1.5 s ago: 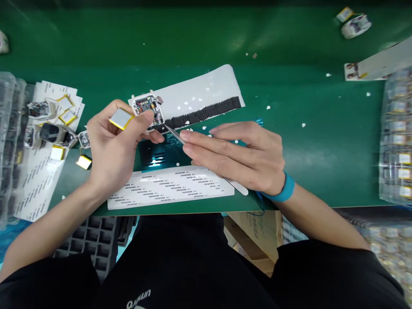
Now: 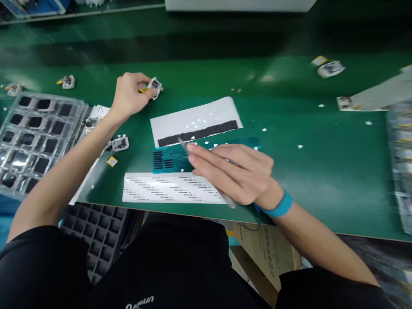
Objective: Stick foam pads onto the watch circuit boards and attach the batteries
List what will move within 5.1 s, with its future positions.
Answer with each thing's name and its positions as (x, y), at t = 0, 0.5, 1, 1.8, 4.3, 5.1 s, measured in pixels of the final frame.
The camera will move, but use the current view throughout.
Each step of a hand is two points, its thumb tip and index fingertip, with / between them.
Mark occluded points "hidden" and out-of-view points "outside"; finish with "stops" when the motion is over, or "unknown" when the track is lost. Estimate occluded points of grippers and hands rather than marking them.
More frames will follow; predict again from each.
white watch case with circuit board and battery: (154, 87) (136, 86) stops
white watch case with circuit board and battery: (331, 69) (331, 69) (285, 94) (179, 152) (182, 159) (186, 164)
metal tweezers: (206, 172) (226, 150) (222, 169) (214, 178) (207, 173) (211, 151)
left hand: (158, 96)/(148, 89) (310, 70)/(313, 58) unknown
right hand: (190, 167)/(186, 162) (216, 153)/(211, 143) (203, 165)/(204, 142) (196, 158)/(190, 153) (203, 154)/(196, 153) (189, 154)/(191, 155)

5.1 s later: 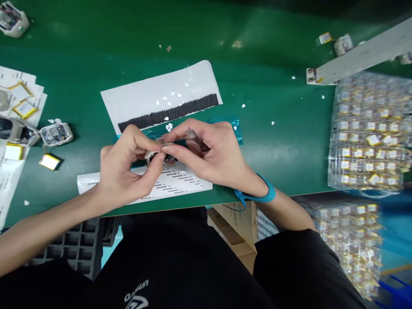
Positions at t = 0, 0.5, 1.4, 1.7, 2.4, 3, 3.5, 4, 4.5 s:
white watch case with circuit board and battery: (161, 158) (164, 157) (183, 183) (185, 185) (183, 173) (182, 172) (131, 199) (126, 171) (72, 148)
metal tweezers: (192, 137) (194, 125) (250, 175) (243, 183) (238, 167) (236, 167) (192, 147) (169, 151) (190, 140)
small black foam pad: hidden hidden hidden hidden hidden hidden hidden (138, 154) (146, 112)
left hand: (161, 153)/(158, 154) (167, 152)/(159, 149) (186, 185)/(194, 186) (186, 185)/(199, 183) (184, 187)/(203, 160) (182, 186)/(198, 162) (134, 196)/(152, 190) (122, 172)/(132, 166) (106, 177)/(122, 158)
right hand: (163, 144)/(167, 144) (163, 147)/(167, 147) (245, 164)/(224, 177) (239, 176)/(219, 183) (222, 163)/(210, 170) (213, 163)/(201, 167) (166, 154)/(155, 164) (154, 158)/(145, 157) (176, 141)/(158, 136)

